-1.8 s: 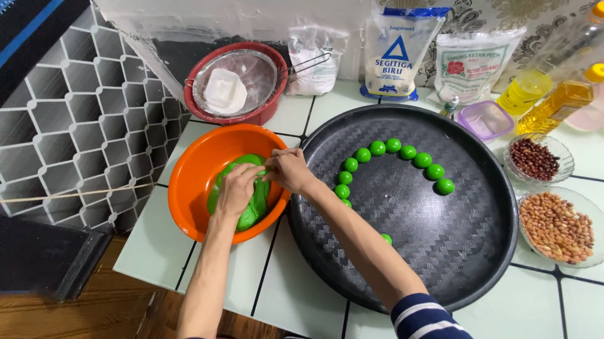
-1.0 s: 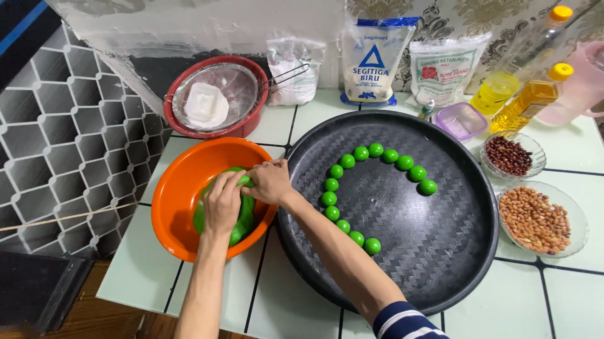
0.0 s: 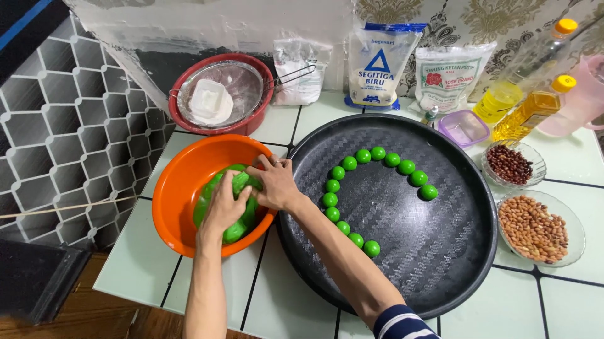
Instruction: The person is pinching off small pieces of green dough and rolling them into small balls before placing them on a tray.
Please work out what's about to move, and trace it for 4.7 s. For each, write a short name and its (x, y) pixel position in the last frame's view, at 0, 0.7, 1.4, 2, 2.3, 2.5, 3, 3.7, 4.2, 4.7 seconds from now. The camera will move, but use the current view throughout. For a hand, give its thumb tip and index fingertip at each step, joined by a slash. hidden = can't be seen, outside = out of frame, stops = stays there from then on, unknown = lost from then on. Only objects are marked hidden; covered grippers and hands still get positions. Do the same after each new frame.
small piece of green dough: hidden hidden hidden hidden hidden (311, 187) (399, 208) (385, 217) (375, 227) (374, 223)
left hand: (247, 183)/(240, 179) (222, 172)/(221, 166) (208, 174)/(213, 164) (204, 169)/(221, 169) (246, 179)/(238, 167) (285, 197)/(297, 175) (360, 208)/(358, 190) (371, 214)/(380, 189) (374, 225)/(377, 216) (367, 223)/(368, 215)
right hand: (247, 192)/(257, 184) (250, 205)/(244, 169) (260, 188)/(257, 186) (257, 187)/(251, 177) (263, 197)/(258, 166) (298, 202)/(299, 168) (396, 213)/(409, 185) (376, 225)/(404, 193) (364, 233)/(381, 195) (364, 236)/(366, 211)

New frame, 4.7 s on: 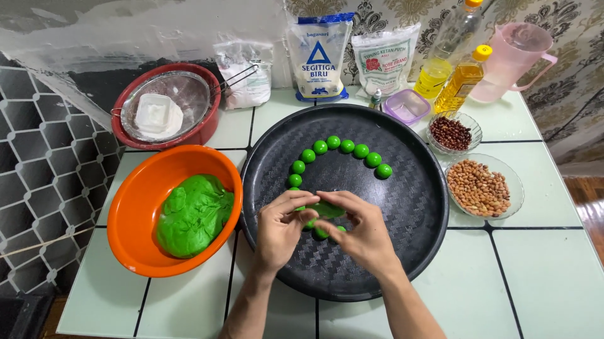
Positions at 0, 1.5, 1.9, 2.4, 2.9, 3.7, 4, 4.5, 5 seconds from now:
small piece of green dough: (326, 208) (381, 186) (388, 191) (385, 197) (366, 204) (346, 219) (336, 219) (346, 223) (357, 216)
left hand: (319, 210)/(319, 202) (172, 211)/(175, 195) (191, 209)/(180, 195) (340, 182)/(356, 147) (349, 198)/(361, 135) (324, 207)/(324, 147) (314, 198)/(322, 149) (340, 218)/(340, 172) (347, 220)/(352, 167)
right hand: (318, 222)/(315, 198) (373, 174)/(377, 158) (380, 186)/(390, 169) (389, 173)/(385, 158) (372, 178)/(385, 140) (345, 176)/(358, 123) (359, 198)/(359, 151) (382, 197)/(380, 156) (402, 174)/(414, 145)

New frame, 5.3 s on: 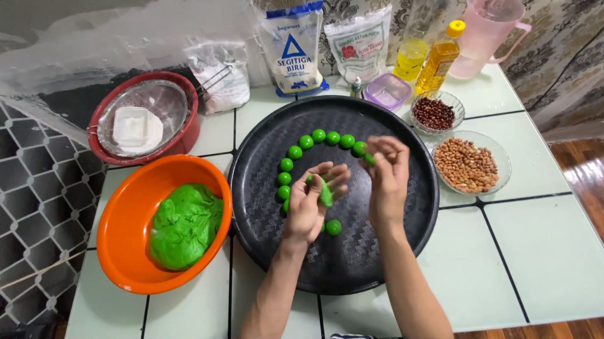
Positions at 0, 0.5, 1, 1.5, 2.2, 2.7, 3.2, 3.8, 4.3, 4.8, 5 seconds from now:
small piece of green dough: (324, 192) (307, 172) (294, 182) (328, 190) (315, 191) (329, 192) (296, 210) (327, 215) (323, 219) (329, 206) (319, 206)
left hand: (319, 172)/(328, 161) (310, 164)/(314, 148) (288, 171)/(288, 166) (300, 191)/(314, 159) (308, 178)/(317, 175) (331, 195)/(332, 177) (288, 185)/(299, 211) (335, 207)/(333, 178) (296, 196)/(310, 153) (307, 220)/(304, 149) (322, 202)/(303, 139)
right hand: (380, 153)/(386, 137) (339, 170)/(330, 161) (318, 185)/(309, 174) (323, 191)/(315, 182) (323, 201)/(321, 167) (330, 189)/(336, 176) (337, 194)/(334, 182) (343, 172)/(348, 149) (356, 193)/(339, 150) (354, 175)/(353, 131) (339, 192)/(340, 147)

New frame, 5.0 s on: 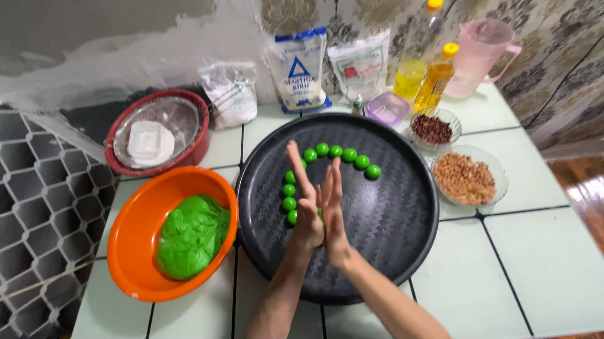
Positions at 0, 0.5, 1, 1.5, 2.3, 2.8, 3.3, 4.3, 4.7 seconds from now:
small piece of green dough: (320, 216) (313, 239) (328, 234) (340, 225) (317, 208) (318, 195) (315, 193) (323, 200) (326, 202)
left hand: (323, 211)/(305, 153) (290, 221)/(288, 160) (300, 223)/(308, 172) (323, 240)/(330, 178) (317, 202)/(324, 190) (311, 194)/(324, 185) (316, 189)/(316, 181) (331, 202)/(333, 190) (324, 198)/(334, 197)
right hand: (339, 202)/(340, 160) (338, 235)/(333, 184) (368, 202)/(357, 168) (368, 201)/(369, 154) (353, 180)/(346, 161) (322, 202)/(323, 179) (325, 203)/(332, 169) (329, 200)/(336, 182) (327, 207)/(334, 180)

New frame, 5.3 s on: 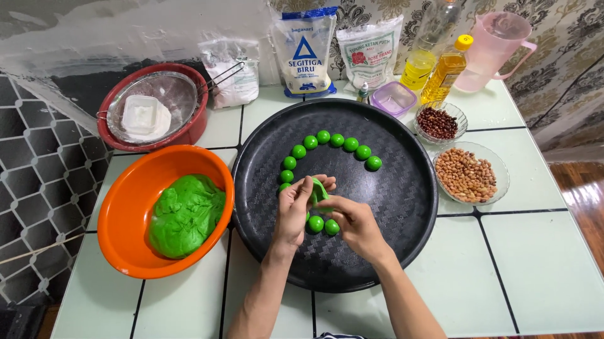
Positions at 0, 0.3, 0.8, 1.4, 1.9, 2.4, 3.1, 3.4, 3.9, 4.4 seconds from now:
small piece of green dough: (318, 191) (330, 195) (303, 194) (293, 195) (300, 197) (306, 199) (340, 184) (345, 181) (345, 162) (326, 167)
left hand: (310, 176)/(327, 176) (337, 202)/(336, 182) (302, 184)/(317, 196) (281, 180)/(302, 202) (271, 179)/(289, 205) (309, 196)/(307, 185) (321, 181)/(327, 168) (318, 174)/(328, 168) (318, 158)/(322, 147) (328, 167)/(334, 159)
right hand: (327, 213)/(318, 201) (334, 196)/(344, 182) (320, 209)/(326, 192) (328, 202)/(326, 193) (325, 205)/(323, 195) (318, 205)/(313, 189) (342, 179)/(331, 168) (349, 170)/(334, 175) (340, 165)/(338, 141) (328, 171)/(326, 148)

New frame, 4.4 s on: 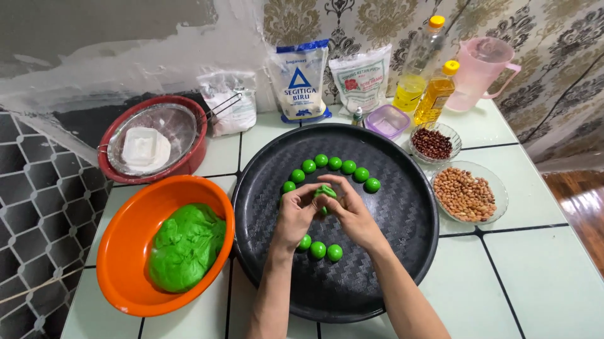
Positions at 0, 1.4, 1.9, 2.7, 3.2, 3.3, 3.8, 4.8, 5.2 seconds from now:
small piece of green dough: (325, 194) (321, 190) (327, 191) (327, 183) (308, 188) (314, 192) (333, 198) (324, 199) (294, 199)
left hand: (327, 194)/(331, 186) (319, 189)/(330, 188) (329, 197)/(331, 183) (328, 190)/(332, 174) (310, 190)/(317, 177) (314, 195)/(323, 184) (323, 211)/(336, 187) (336, 215)/(325, 179) (279, 193)/(304, 196)
right hand: (326, 198)/(323, 175) (321, 196)/(317, 177) (333, 197)/(332, 172) (333, 189)/(335, 179) (329, 201)/(327, 180) (327, 200)/(326, 175) (328, 203)/(329, 174) (330, 204)/(332, 172) (326, 206)/(322, 182)

